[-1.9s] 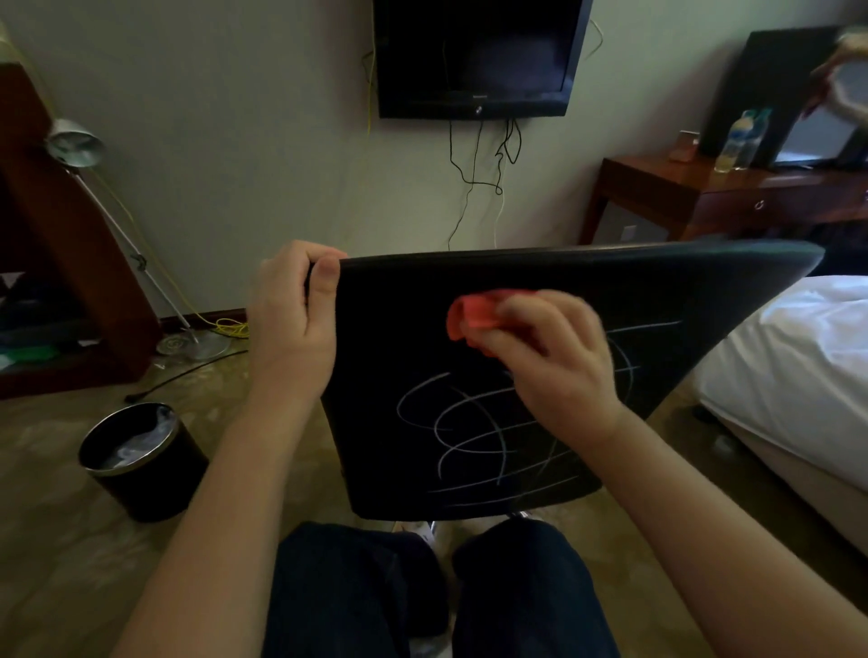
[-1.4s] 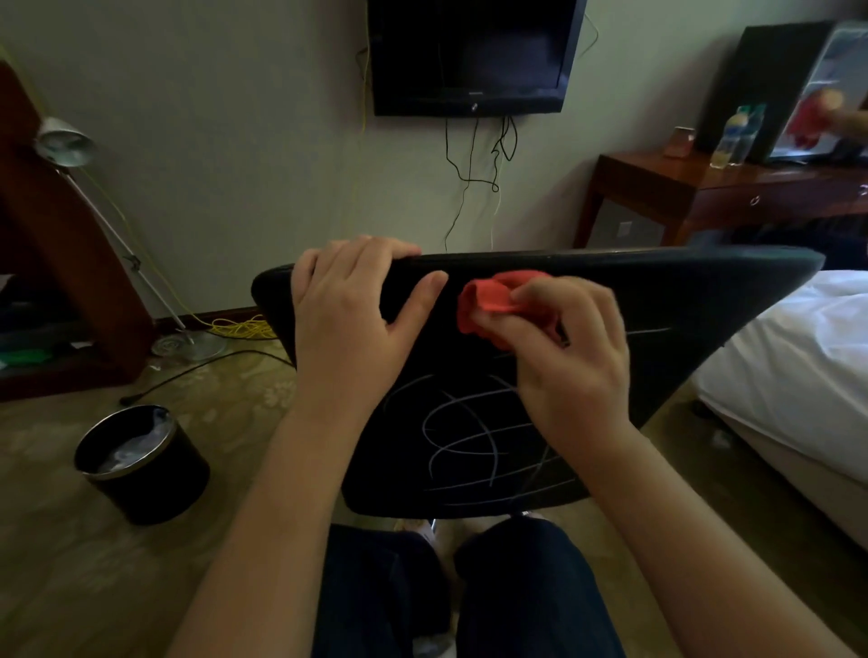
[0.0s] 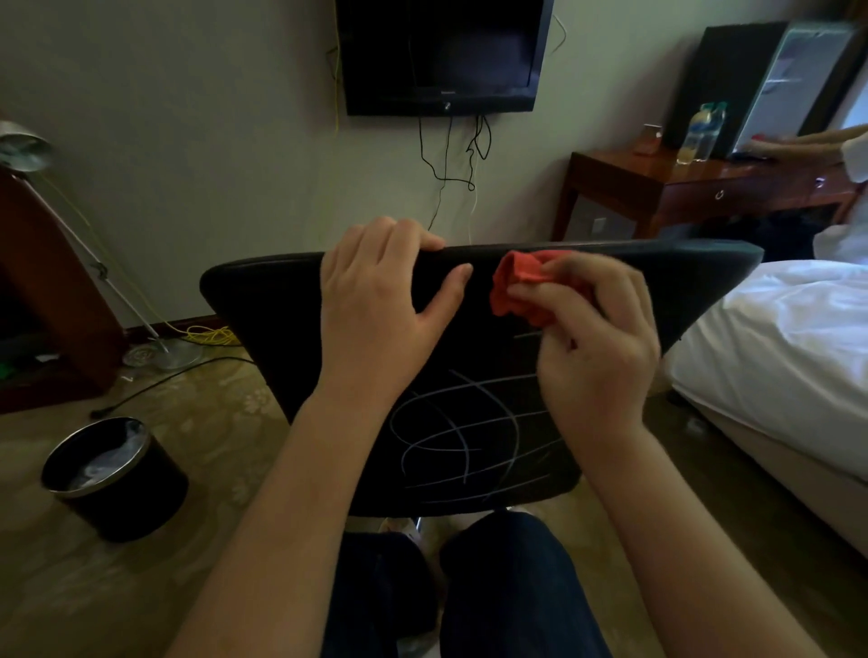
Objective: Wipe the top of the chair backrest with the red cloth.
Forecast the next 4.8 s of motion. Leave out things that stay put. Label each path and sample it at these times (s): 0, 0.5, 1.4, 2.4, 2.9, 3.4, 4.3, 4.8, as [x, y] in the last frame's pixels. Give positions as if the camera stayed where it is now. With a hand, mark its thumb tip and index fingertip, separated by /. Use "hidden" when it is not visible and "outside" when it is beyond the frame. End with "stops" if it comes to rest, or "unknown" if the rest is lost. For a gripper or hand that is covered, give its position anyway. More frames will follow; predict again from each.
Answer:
red cloth: [526, 282] [514, 293] [509, 301] [485, 354] [508, 366] [529, 364] [572, 364] [615, 373]
black office chair: [458, 377] [453, 376] [450, 379] [436, 374] [447, 375] [447, 374] [434, 374] [431, 372]
left hand: [458, 258]/[428, 250] [428, 253]/[393, 249] [468, 257]/[435, 251] [426, 243]/[391, 243] [496, 245]/[478, 227] [532, 263]/[505, 252] [480, 277]/[438, 249] [477, 276]/[433, 250]
right hand: [548, 276]/[533, 278] [530, 292]/[520, 293] [528, 300]/[519, 299] [510, 349]/[488, 349] [538, 367]/[515, 361] [551, 362]/[538, 354] [606, 363]/[582, 356] [649, 372]/[631, 369]

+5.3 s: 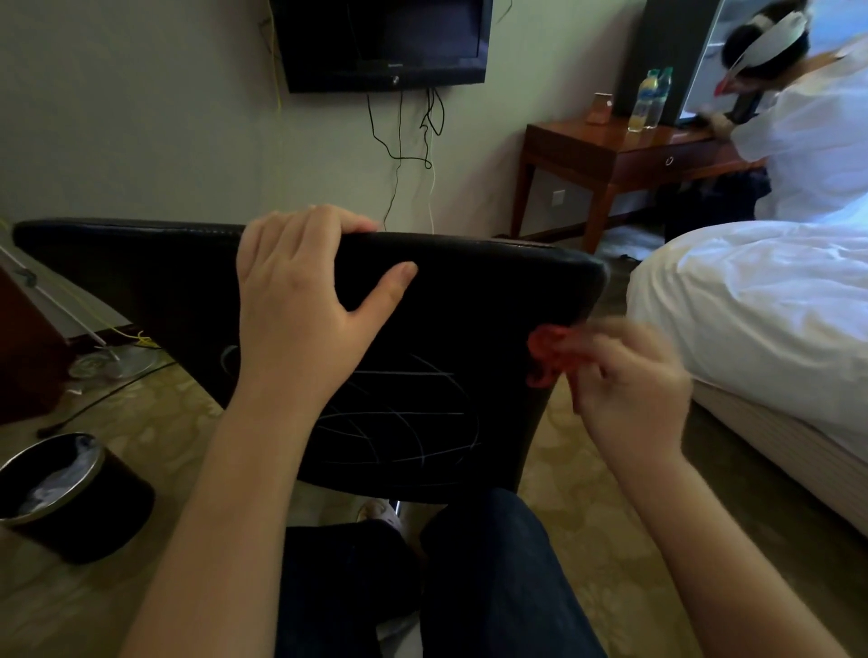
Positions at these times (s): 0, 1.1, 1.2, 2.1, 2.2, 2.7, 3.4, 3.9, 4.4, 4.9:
red cloth: [553, 351] [526, 328] [507, 359] [518, 323] [497, 367] [472, 368] [461, 319] [486, 316] [483, 299] [463, 292]
black office chair: [374, 360] [375, 360] [375, 358] [376, 361] [377, 357] [377, 358] [368, 357] [385, 358] [396, 351] [389, 351]
left hand: [406, 255]/[360, 231] [410, 255]/[366, 227] [410, 253]/[368, 226] [418, 257]/[377, 225] [421, 255]/[383, 223] [424, 254]/[386, 221] [346, 241]/[292, 223] [405, 252]/[346, 227] [401, 260]/[365, 205] [302, 262]/[254, 222]
right hand: [581, 352]/[565, 347] [556, 317]/[551, 289] [537, 345]/[523, 337] [556, 308]/[541, 292] [532, 362]/[510, 343] [511, 359]/[484, 347] [496, 307]/[476, 289] [520, 303]/[501, 290] [521, 279]/[502, 267] [502, 265]/[484, 251]

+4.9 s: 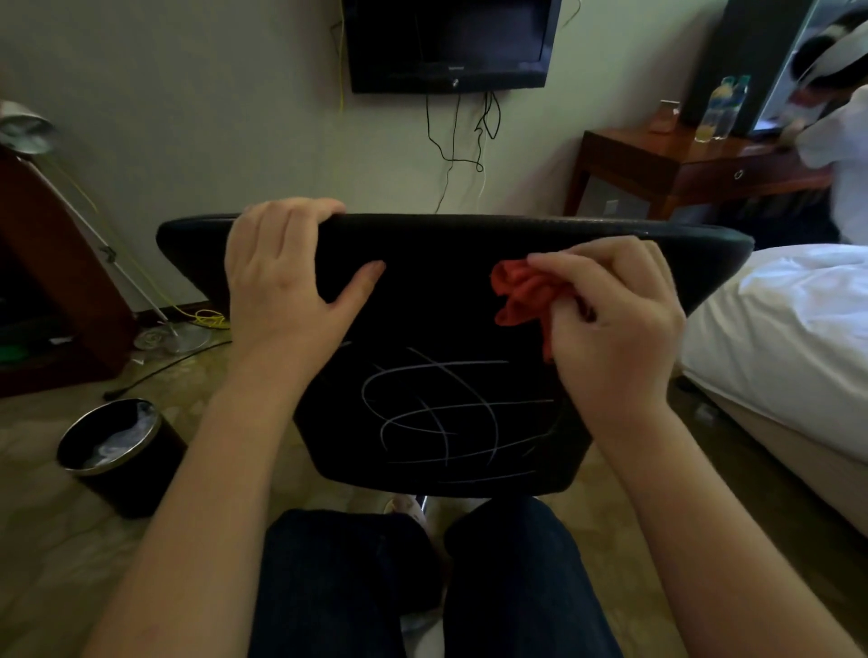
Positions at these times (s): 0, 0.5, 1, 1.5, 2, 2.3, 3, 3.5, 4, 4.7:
red cloth: [525, 294] [534, 299] [543, 273] [524, 308] [532, 330] [537, 304] [500, 360] [493, 362] [483, 367] [467, 308]
black office chair: [445, 347] [451, 351] [462, 352] [467, 352] [480, 356] [486, 351] [487, 351] [488, 349] [486, 349] [489, 357]
left hand: [371, 254]/[330, 213] [392, 264]/[352, 220] [391, 269]/[353, 193] [354, 278]/[302, 228] [383, 288]/[344, 236] [386, 292]/[353, 237] [374, 293]/[347, 230] [372, 288]/[349, 229] [364, 286]/[347, 219] [318, 294]/[296, 262]
right hand: [568, 270]/[551, 255] [578, 280]/[558, 265] [581, 254]/[569, 239] [555, 290]/[538, 285] [570, 319]/[546, 308] [577, 286]/[559, 273] [536, 351]/[509, 341] [527, 354]/[503, 342] [517, 357]/[492, 344] [507, 284]/[485, 277]

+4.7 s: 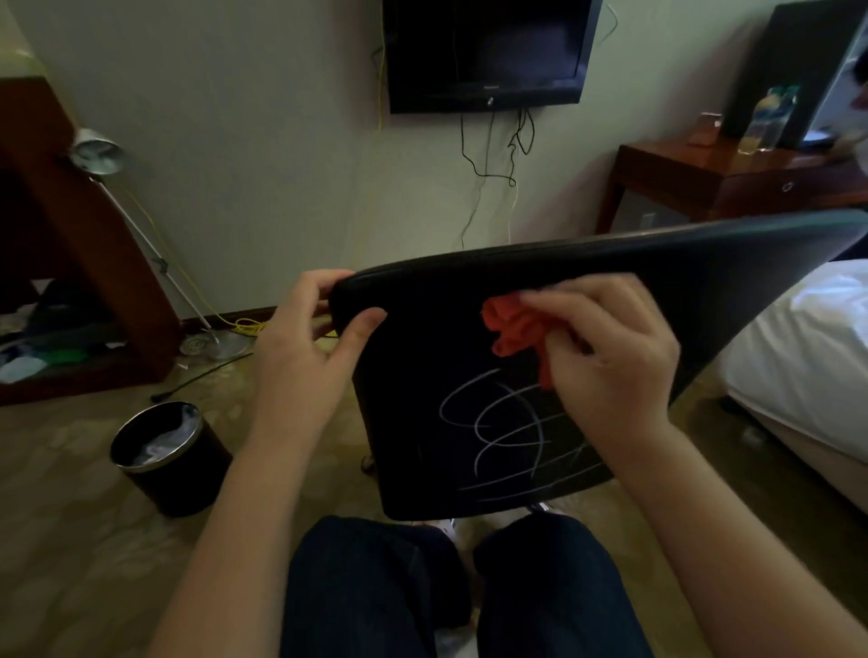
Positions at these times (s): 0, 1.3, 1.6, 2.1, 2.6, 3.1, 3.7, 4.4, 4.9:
red cloth: [517, 326] [509, 373] [503, 339] [507, 320] [515, 333] [516, 371] [505, 407] [496, 366] [430, 362]
black office chair: [540, 374] [548, 377] [540, 384] [539, 384] [552, 383] [562, 383] [569, 378] [561, 375] [558, 374]
left hand: [376, 310]/[354, 279] [417, 305]/[398, 286] [411, 313]/[398, 293] [367, 370]/[386, 344] [387, 379]/[394, 347] [403, 399]/[416, 367] [412, 465]/[413, 432] [422, 444]/[409, 392] [391, 432]/[387, 392]
right hand: [558, 303]/[536, 296] [542, 359]/[523, 351] [542, 308]/[526, 306] [546, 293]/[534, 291] [550, 309]/[535, 305] [553, 355]/[526, 346] [533, 401]/[506, 390] [534, 353]/[511, 345] [461, 338]/[447, 320]

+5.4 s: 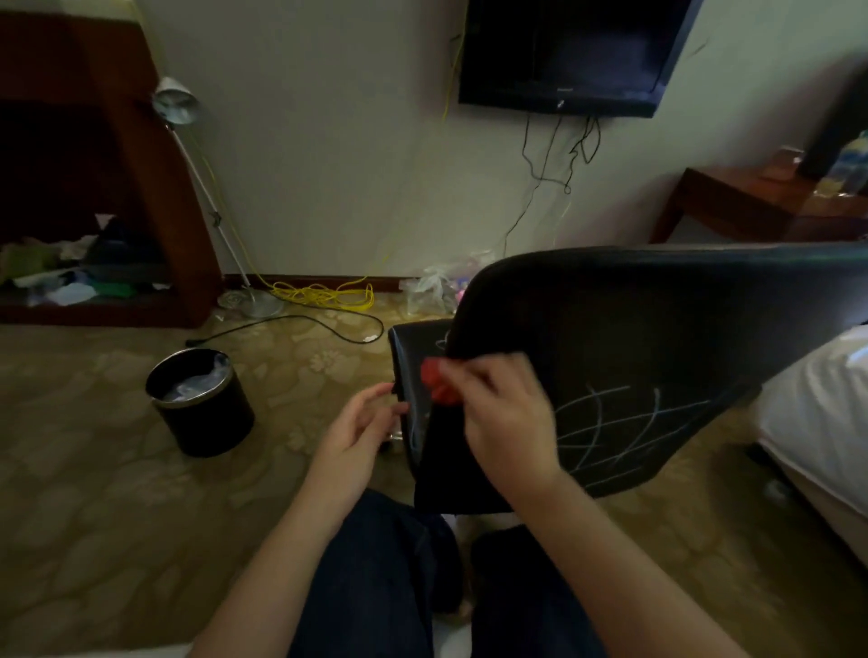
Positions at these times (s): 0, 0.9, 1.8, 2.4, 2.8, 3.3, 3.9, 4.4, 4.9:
red cloth: [439, 380] [500, 379] [416, 420] [408, 417] [428, 366] [475, 429] [536, 327] [514, 322] [449, 323]
black office chair: [594, 374] [583, 373] [582, 373] [582, 373] [582, 373] [584, 371] [577, 367] [574, 366] [583, 374]
left hand: [387, 405]/[394, 383] [429, 357]/[436, 328] [380, 366]/[404, 355] [367, 380]/[381, 364] [380, 377]/[391, 357] [397, 394]/[408, 372] [424, 310]/[438, 287] [412, 338]/[414, 311] [386, 323]/[394, 307]
right hand: [470, 388]/[453, 360] [525, 364]/[502, 366] [432, 422]/[422, 405] [424, 436]/[418, 406] [465, 353]/[450, 340] [502, 429]/[480, 410] [562, 325]/[566, 318] [547, 325]/[546, 309] [483, 308]/[466, 299]

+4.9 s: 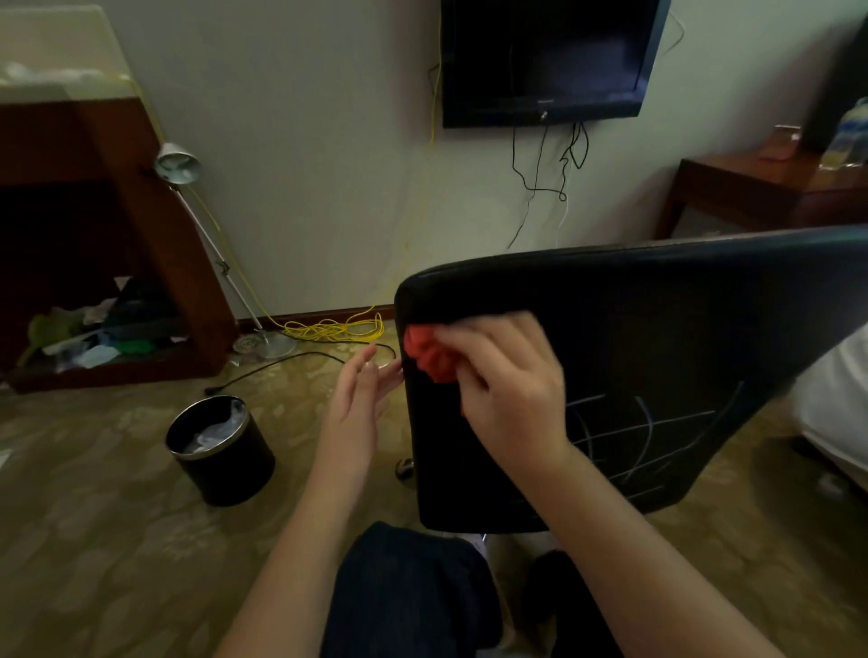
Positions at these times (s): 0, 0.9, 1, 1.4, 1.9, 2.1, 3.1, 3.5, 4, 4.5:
red cloth: [433, 351] [462, 381] [465, 383] [475, 393] [517, 375] [522, 367] [596, 243] [660, 245] outside [831, 299]
black office chair: [590, 385] [600, 383] [598, 384] [590, 386] [589, 387] [592, 384] [578, 391] [578, 402] [545, 390] [517, 386]
left hand: [372, 357]/[383, 339] [297, 386]/[320, 367] [296, 385]/[321, 365] [409, 332]/[407, 299] [463, 303]/[446, 257] [463, 301]/[434, 255] [504, 244]/[517, 210] [563, 289]/[550, 249] [534, 268]/[513, 230] [686, 318]/[662, 242]
right hand: [465, 332]/[448, 325] [425, 463]/[411, 451] [430, 462]/[401, 431] [487, 388]/[475, 374] [533, 364]/[520, 363] [555, 345]/[535, 337] [626, 242]/[612, 214] [680, 262]/[673, 221] outside outside

